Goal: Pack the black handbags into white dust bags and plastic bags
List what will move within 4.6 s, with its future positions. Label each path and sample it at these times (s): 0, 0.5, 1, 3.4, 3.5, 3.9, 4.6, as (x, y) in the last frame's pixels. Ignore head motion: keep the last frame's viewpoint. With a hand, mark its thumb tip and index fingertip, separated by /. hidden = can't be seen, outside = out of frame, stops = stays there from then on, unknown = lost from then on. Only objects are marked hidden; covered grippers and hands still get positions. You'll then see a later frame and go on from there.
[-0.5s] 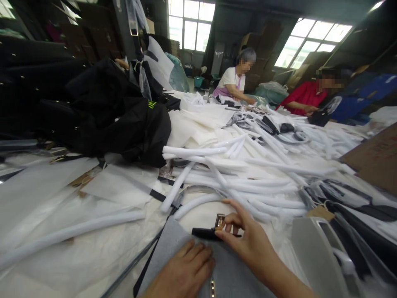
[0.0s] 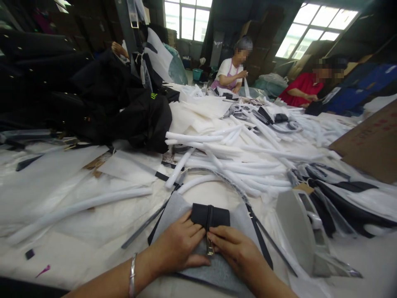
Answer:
white rectangular foam pad: hidden hidden hidden (245, 150) (227, 188) (219, 247) (211, 248)
left hand: (210, 263)/(207, 238) (205, 266)/(217, 259) (205, 266)/(218, 256) unknown
right hand: (218, 245)/(207, 236) (220, 245)/(206, 238) (212, 244)/(207, 246) (265, 166)/(253, 157) (258, 208)/(239, 191) (235, 268)/(213, 256) (224, 268)/(204, 258)

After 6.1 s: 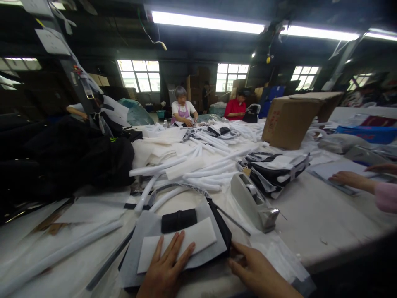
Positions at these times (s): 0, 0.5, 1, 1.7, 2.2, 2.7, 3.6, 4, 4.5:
white foam tube: hidden (208, 173) (202, 149) (200, 289) hidden hidden (232, 243) (230, 244) (228, 252)
right hand: (229, 256)/(223, 251) (208, 175)/(208, 170) (212, 161)/(205, 152) (204, 295)/(192, 288) (196, 279)/(182, 271) unknown

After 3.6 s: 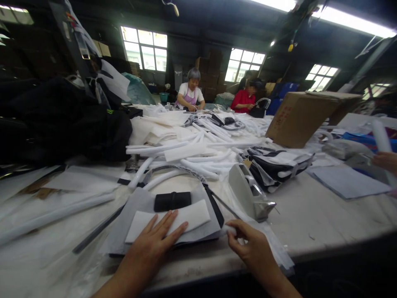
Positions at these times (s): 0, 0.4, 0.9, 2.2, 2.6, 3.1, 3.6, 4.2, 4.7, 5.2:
black handbag with protective sheet: (169, 220) (169, 221) (169, 221) (166, 222) (169, 220) (170, 221) (169, 223) (165, 221) (155, 214) (150, 210)
white rectangular foam pad: (168, 223) (167, 222) (167, 222) (166, 223) (168, 222) (169, 224) (167, 224) (149, 220) (136, 212) (133, 210)
white foam tube: (225, 229) (223, 229) (219, 237) hidden hidden hidden (224, 234) (199, 221) (186, 201) (185, 198)
clear plastic bag: hidden hidden hidden hidden hidden hidden hidden (241, 222) (226, 204) (210, 220)
left hand: (162, 235)/(186, 224) (161, 234)/(185, 223) (163, 234)/(185, 223) (163, 234)/(186, 224) (175, 237)/(189, 223) (178, 236)/(194, 222) (175, 237)/(197, 224) (168, 231)/(180, 213) (158, 216)/(167, 193) (158, 217)/(166, 191)
right hand: (229, 234)/(226, 229) (227, 220)/(224, 226) (231, 244)/(227, 231) (210, 235)/(194, 224) (209, 236)/(195, 227) (221, 238)/(218, 220) (224, 239)/(215, 227) (220, 229)/(211, 209) (223, 215)/(219, 213) (199, 266)/(191, 264)

